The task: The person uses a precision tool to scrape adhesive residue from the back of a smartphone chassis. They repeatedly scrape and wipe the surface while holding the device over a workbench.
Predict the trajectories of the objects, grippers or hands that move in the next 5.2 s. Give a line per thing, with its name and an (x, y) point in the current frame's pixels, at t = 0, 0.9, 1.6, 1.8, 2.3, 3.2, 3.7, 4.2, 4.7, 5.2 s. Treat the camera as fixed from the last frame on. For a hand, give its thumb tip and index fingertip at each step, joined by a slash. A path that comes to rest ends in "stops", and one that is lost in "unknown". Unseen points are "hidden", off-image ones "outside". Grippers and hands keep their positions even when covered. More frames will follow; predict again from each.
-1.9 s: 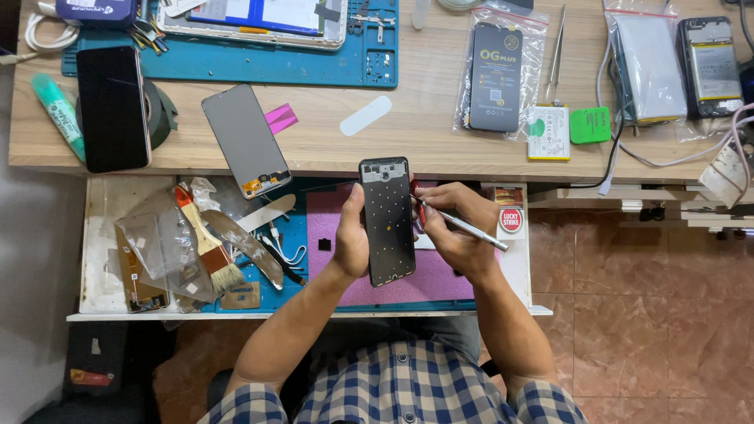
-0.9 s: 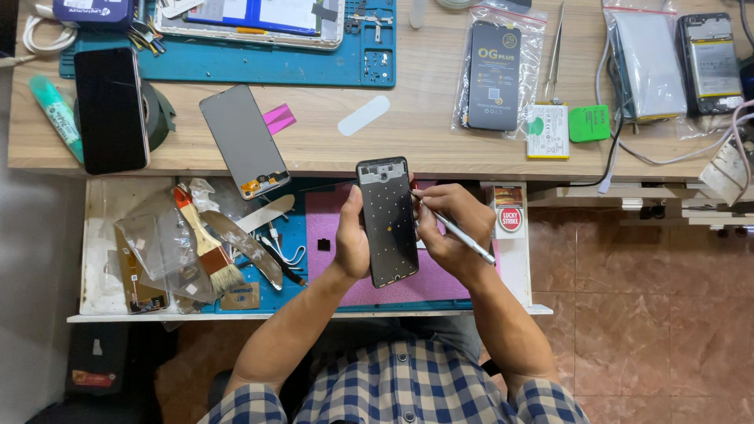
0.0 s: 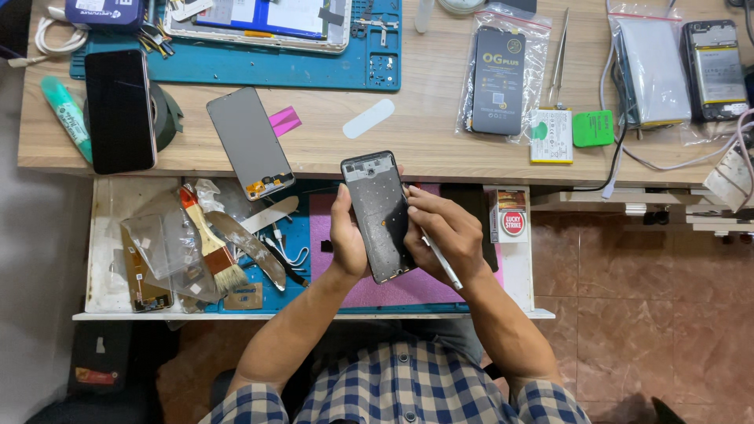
black smartphone chassis: (382, 217) (389, 221) (392, 222) (395, 225) (398, 227) (401, 228) (402, 229) (399, 229) stops
silver precision knife: (435, 247) (435, 241) (440, 245) (440, 242) (443, 239) (447, 230) (457, 226) (458, 235) (453, 235) (443, 240)
left hand: (349, 193)/(395, 172) (359, 201)/(404, 177) (363, 200)/(409, 180) (365, 199)/(412, 181) (367, 200)/(416, 184) (376, 209)/(421, 194) (374, 209)/(421, 194) (370, 203)/(418, 187) (367, 200)/(418, 186) (365, 198)/(413, 182)
right hand: (411, 218)/(408, 220) (413, 210)/(410, 208) (419, 211)/(416, 213) (421, 209)/(417, 208) (426, 209)/(422, 210) (426, 199)/(424, 198) (429, 196)/(430, 199) (431, 205)/(432, 210) (427, 207)/(427, 210) (423, 209)/(418, 210)

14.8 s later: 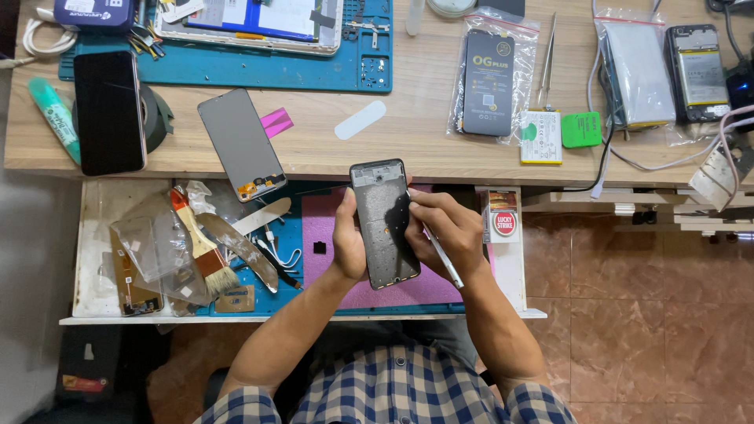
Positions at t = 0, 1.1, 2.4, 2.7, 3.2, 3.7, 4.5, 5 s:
black smartphone chassis: (385, 224) (391, 225) (388, 224) (389, 224) (384, 221) (367, 210) (357, 203) (340, 195)
silver precision knife: (437, 246) (436, 236) (437, 241) (440, 244) (439, 246) (425, 254) (427, 251) (420, 259)
left hand: (351, 195)/(397, 179) (364, 198)/(409, 182) (359, 203)/(409, 183) (357, 200)/(408, 182) (358, 202)/(404, 180) (328, 189)/(389, 165) (320, 181)/(370, 159) (295, 178)/(351, 153)
right hand: (415, 214)/(411, 217) (419, 204)/(415, 208) (419, 210)/(414, 213) (416, 213)/(414, 217) (412, 214)/(410, 220) (399, 224)/(396, 228) (396, 226)/(393, 232) (396, 237)/(388, 239)

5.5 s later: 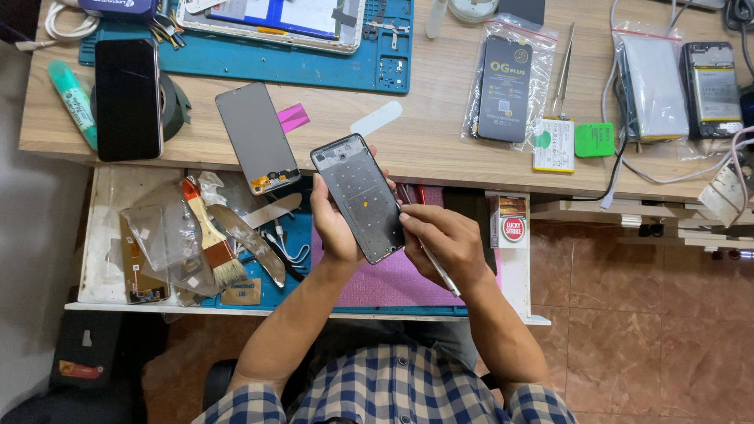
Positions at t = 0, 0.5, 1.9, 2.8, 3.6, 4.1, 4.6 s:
black smartphone chassis: (359, 198) (360, 198) (362, 199) (374, 209) (376, 209) (379, 210) (355, 197)
silver precision knife: (429, 253) (431, 257) (430, 256) (435, 210) (448, 206) (421, 216) (468, 234)
left hand: (317, 180)/(371, 156) (318, 182)/(372, 157) (320, 183)/(373, 156) (336, 196)/(391, 164) (336, 184)/(394, 165) (341, 188)/(391, 166) (310, 177)/(367, 154)
right hand: (410, 232)/(400, 231) (408, 232)/(401, 234) (410, 231)/(402, 230) (411, 213)/(409, 224) (424, 203)/(412, 225) (413, 215)/(410, 223) (449, 210)/(428, 212)

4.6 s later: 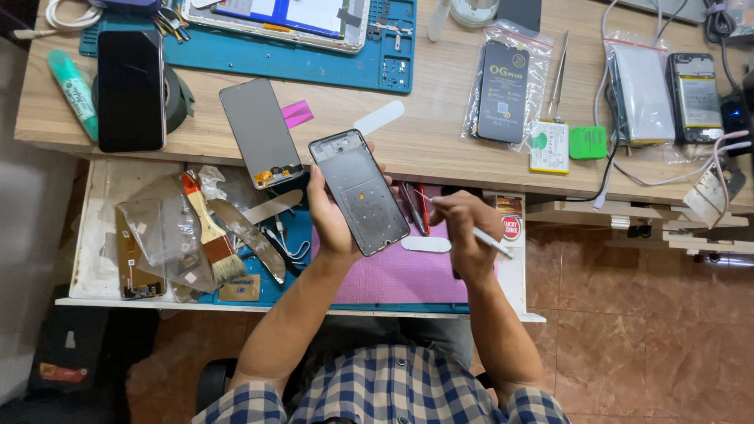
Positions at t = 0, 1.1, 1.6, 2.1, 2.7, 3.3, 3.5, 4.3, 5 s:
black smartphone chassis: (359, 192) (359, 192) (363, 194) (358, 190) (357, 190) (362, 194) (374, 200) (387, 208) (412, 232)
silver precision knife: (471, 228) (426, 236) (426, 236) (426, 243) (423, 238) (425, 236) (428, 230) (433, 224) (474, 192)
left hand: (316, 171)/(372, 150) (318, 175)/(368, 150) (323, 174)/(373, 153) (315, 170)/(368, 148) (314, 170)/(367, 148) (323, 174)/(375, 153) (337, 179)/(389, 159) (357, 186)/(402, 164) (383, 206)/(432, 201)
right hand: (454, 205)/(432, 208) (404, 221)/(405, 215) (410, 221)/(403, 219) (413, 229)/(404, 230) (411, 225)/(400, 226) (408, 220)/(401, 219) (411, 215)/(405, 212) (417, 207)/(412, 199) (441, 196)/(454, 178)

